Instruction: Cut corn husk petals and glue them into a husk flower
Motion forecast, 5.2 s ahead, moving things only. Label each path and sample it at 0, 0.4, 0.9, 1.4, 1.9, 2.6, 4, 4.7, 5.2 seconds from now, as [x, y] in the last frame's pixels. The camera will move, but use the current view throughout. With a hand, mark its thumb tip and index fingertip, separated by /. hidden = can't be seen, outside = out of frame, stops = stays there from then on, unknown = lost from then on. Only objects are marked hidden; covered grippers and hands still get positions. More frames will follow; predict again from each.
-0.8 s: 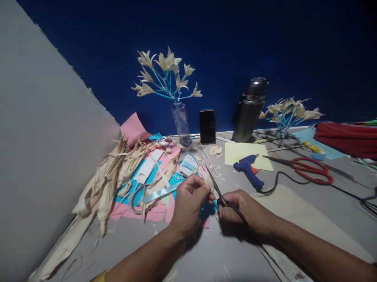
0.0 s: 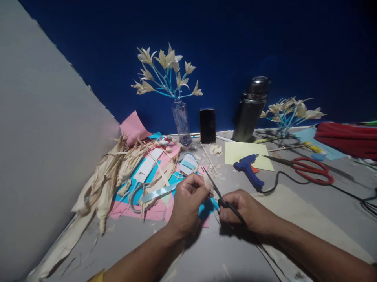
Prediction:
black-handled scissors: [221, 198] [222, 198] [221, 198] [227, 185] [237, 178] [241, 179] [244, 179] [238, 177] [257, 161]
small corn husk petal: [208, 183] [208, 181] [208, 183] [211, 187] [219, 189] [220, 194] [225, 202] [220, 190] [213, 147]
left hand: [211, 187]/[204, 192] [209, 187]/[203, 192] [210, 189]/[203, 193] [214, 189]/[206, 194] [223, 194]/[215, 194] [217, 186]/[216, 193] [216, 195]/[208, 198] [223, 189]/[213, 188] [215, 150]/[211, 145]
right hand: [216, 220]/[228, 224] [216, 219]/[230, 223] [215, 219]/[228, 225] [217, 199]/[227, 206] [222, 198]/[226, 191] [224, 199]/[228, 190] [230, 205]/[232, 195] [224, 195]/[229, 187] [239, 172]/[243, 170]

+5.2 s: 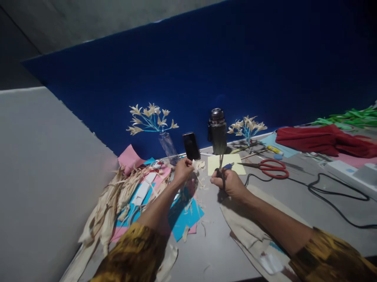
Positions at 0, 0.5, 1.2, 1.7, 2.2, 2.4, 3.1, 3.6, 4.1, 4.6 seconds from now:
black-handled scissors: [221, 171] [216, 173] [193, 201] [201, 190] [201, 191] [202, 191] [202, 190] [201, 201] [201, 207] [201, 205]
long tapered corn husk: hidden hidden hidden hidden hidden hidden [173, 184] [155, 177] [152, 209] [152, 209]
short wide corn husk piece: [169, 255] [169, 255] [169, 255] [169, 255] [169, 255] [169, 255] [169, 255] [169, 255] [175, 237] [181, 219]
left hand: [197, 167]/[193, 164] [199, 174]/[197, 175] unknown
right hand: [209, 181]/[213, 179] [207, 183]/[212, 184] [200, 219]/[204, 223] [202, 204]/[203, 202] [203, 203]/[204, 202] [203, 203]/[204, 201] [201, 201]/[202, 198] [211, 205]/[210, 199] [211, 208]/[211, 205] [211, 208]/[211, 205]

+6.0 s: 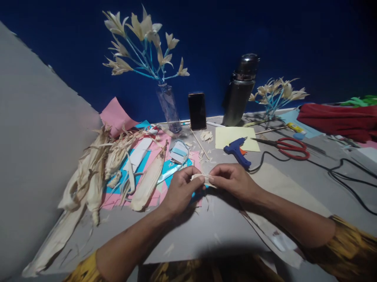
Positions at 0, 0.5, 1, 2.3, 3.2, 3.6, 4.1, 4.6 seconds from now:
short wide corn husk piece: [203, 179] [208, 190] [208, 190] hidden [207, 193] [207, 188] [207, 185] [205, 182]
left hand: [207, 177]/[201, 184] [209, 192]/[204, 197] [207, 193]/[201, 192] unknown
right hand: [209, 181]/[212, 186] [215, 185]/[214, 189] [219, 172]/[214, 173] [217, 173]/[214, 174] [210, 187]/[215, 196] [210, 188]/[215, 197] [210, 186]/[216, 196] [210, 183]/[214, 190]

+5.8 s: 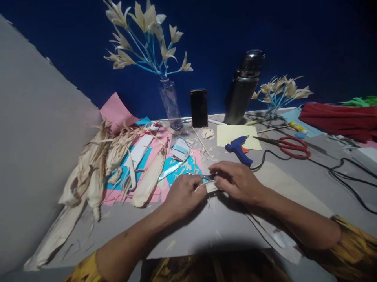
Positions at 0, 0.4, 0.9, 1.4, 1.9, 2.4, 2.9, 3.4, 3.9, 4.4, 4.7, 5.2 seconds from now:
short wide corn husk piece: [210, 186] [213, 187] [211, 187] [211, 188] [210, 187] [211, 181] [207, 173] [212, 174] [212, 182] [210, 192] [211, 193] [222, 160]
left hand: [204, 188]/[198, 199] [204, 189]/[199, 202] [201, 188]/[199, 195] [204, 190]/[205, 193] [205, 188]/[201, 197] [203, 184]/[200, 196] [197, 179]/[197, 188] [208, 184]/[210, 171] [212, 180]/[205, 181] [215, 184]/[207, 186] [213, 184]/[207, 186] [191, 173]/[184, 182]
right hand: [218, 179]/[211, 177] [221, 174]/[220, 177] [213, 188]/[215, 193] [212, 190]/[216, 195] [212, 187]/[214, 192] [218, 183]/[212, 184] [221, 166]/[221, 173] [214, 179]/[218, 183] [213, 183]/[215, 183] [209, 190]/[215, 191] [211, 190]/[214, 189] [224, 154]/[227, 160]

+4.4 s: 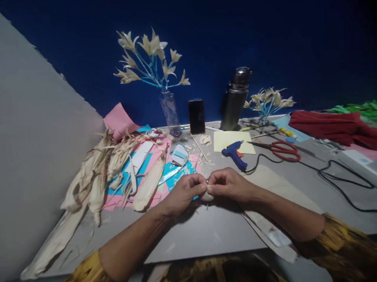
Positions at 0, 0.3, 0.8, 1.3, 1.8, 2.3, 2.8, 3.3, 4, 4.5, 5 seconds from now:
black-handled scissors: [209, 177] [209, 177] [209, 177] [209, 177] [209, 177] [209, 177] [209, 177] [209, 177] [212, 178] [210, 177] [208, 161]
short wide corn husk piece: [207, 193] [208, 193] [218, 163] [214, 171] [220, 172] [215, 173] [214, 175] [214, 170] [198, 163] [189, 159] [190, 157]
narrow corn husk strip: hidden hidden [193, 192] [190, 216] stops
left hand: [212, 185]/[204, 188] [210, 184]/[205, 187] [189, 173]/[183, 182] [213, 178]/[207, 176] [220, 178]/[212, 180] [217, 178]/[211, 182] [216, 179]/[209, 183] [210, 174]/[205, 178] [201, 162]/[196, 165] [189, 160]/[186, 161] [190, 157]/[186, 158]
right hand: [206, 191]/[212, 192] [207, 190]/[211, 190] [220, 158]/[223, 163] [218, 163]/[218, 167] [223, 175]/[223, 170] [217, 172]/[218, 168] [219, 168]/[221, 166] [217, 165]/[221, 168] [213, 179]/[216, 178] [221, 183]/[220, 182] [213, 175]/[212, 178]

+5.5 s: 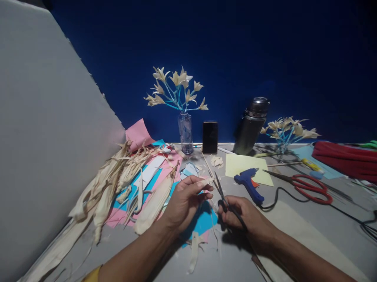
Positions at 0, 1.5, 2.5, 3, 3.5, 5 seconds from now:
black-handled scissors: [223, 199] [244, 192] [222, 207] [222, 209] [226, 206] [226, 215]
short wide corn husk piece: [206, 183] [219, 195] [210, 190] [209, 189] [207, 191] [197, 184]
left hand: [207, 183]/[202, 186] [226, 204]/[222, 204] [214, 196]/[208, 196] [212, 197]/[209, 198] [206, 196]/[204, 195] [202, 189]/[197, 190]
right hand: [219, 217]/[221, 217] [223, 205]/[228, 200] [217, 221]/[227, 235] [216, 228]/[231, 238] [219, 220]/[235, 236] [224, 235]/[240, 243]

